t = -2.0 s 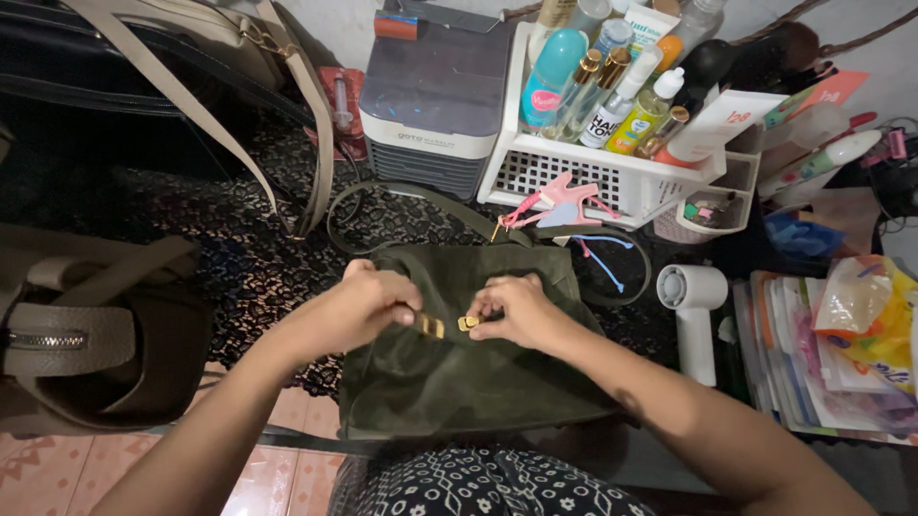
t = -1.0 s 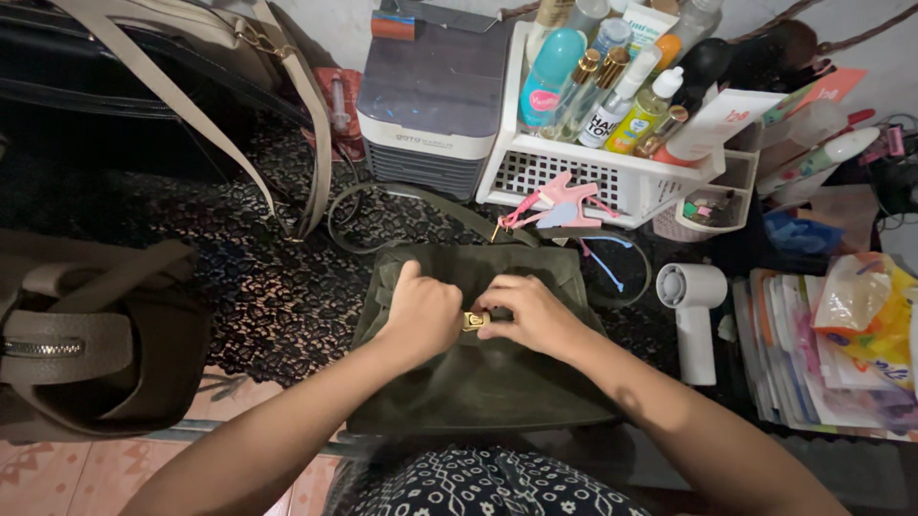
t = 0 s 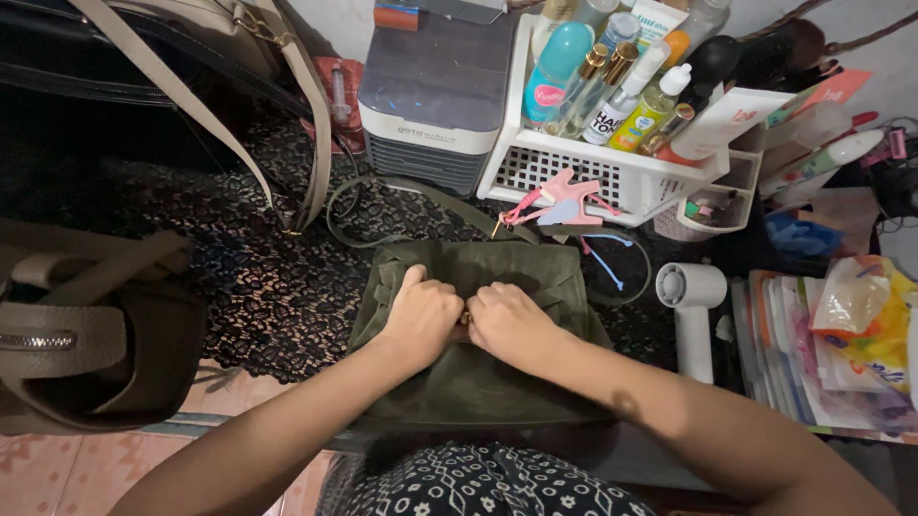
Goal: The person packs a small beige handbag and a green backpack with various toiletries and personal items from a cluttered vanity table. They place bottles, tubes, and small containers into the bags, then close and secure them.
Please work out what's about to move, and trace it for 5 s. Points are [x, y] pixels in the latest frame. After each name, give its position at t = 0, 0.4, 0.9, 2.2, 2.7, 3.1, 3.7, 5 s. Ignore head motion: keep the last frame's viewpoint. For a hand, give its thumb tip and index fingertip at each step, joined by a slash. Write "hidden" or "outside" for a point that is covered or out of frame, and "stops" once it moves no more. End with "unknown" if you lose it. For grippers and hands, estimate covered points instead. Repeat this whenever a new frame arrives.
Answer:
olive green handbag: [480, 344] [478, 351] [473, 368] outside outside stops
black leather bag: [115, 86] [115, 86] [115, 86] [115, 86] [105, 50] [135, 62] [150, 54] [530, 18]
small beige handbag: [198, 26] [198, 26] [198, 26] [198, 26] [198, 26] outside outside [154, 79]
left hand: [462, 332]/[447, 321] [466, 327]/[449, 322] [414, 296]/[381, 280] outside [85, 93]/[58, 7] [15, 62]/[13, 42] outside [59, 36]/outside
right hand: [473, 326]/[479, 319] [474, 312]/[493, 312] [573, 311]/[571, 292] [221, 214]/[132, 163] [147, 65]/outside [136, 54]/[144, 4] [49, 6]/outside [794, 101]/outside

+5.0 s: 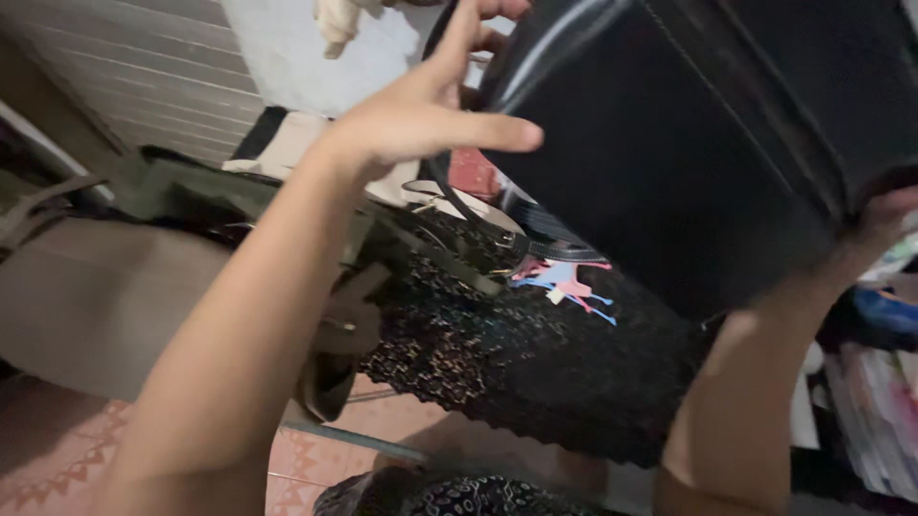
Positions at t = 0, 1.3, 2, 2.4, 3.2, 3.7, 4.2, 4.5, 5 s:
black leather bag: [703, 143] [703, 362] [700, 368] [696, 369] [721, 370] [691, 360] [694, 353] [675, 348] [681, 348]
left hand: [523, 144]/[519, 4] [608, 364]/[581, 289] [573, 347]/[566, 343] [716, 447]/[706, 438] [718, 371]/[708, 337] [731, 349]/[708, 313] [637, 342]/[621, 284] [618, 298]/[607, 277] [615, 309]/[604, 285]
right hand: [905, 204]/[856, 136] [834, 393]/[850, 340] [721, 366]/[737, 328] [725, 373]/[748, 331] [768, 407]/[788, 412] [805, 375]/[819, 374] [779, 362]/[788, 323] [781, 318]/[767, 310] [781, 339]/[772, 325]

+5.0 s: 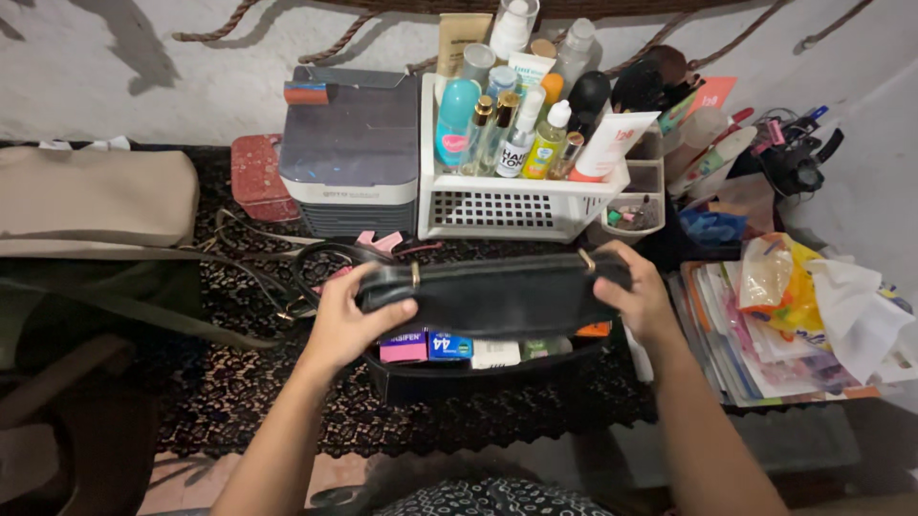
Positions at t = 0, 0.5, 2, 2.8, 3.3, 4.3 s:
black leather bag: [495, 327] [493, 327] [469, 322] [454, 330] [457, 320] [451, 315]
pink and purple Farsifen box: [403, 345] [403, 345] [403, 345] [377, 338] [364, 334] [375, 330]
left hand: [411, 307]/[401, 280] [404, 276]/[407, 252] [381, 255]/[385, 255] [372, 255]/[380, 256] stops
right hand: [594, 285]/[591, 269] [603, 262]/[589, 257] [404, 358]/[398, 331] [360, 364]/[335, 341] [356, 358]/[327, 326] [370, 353]/[337, 331]

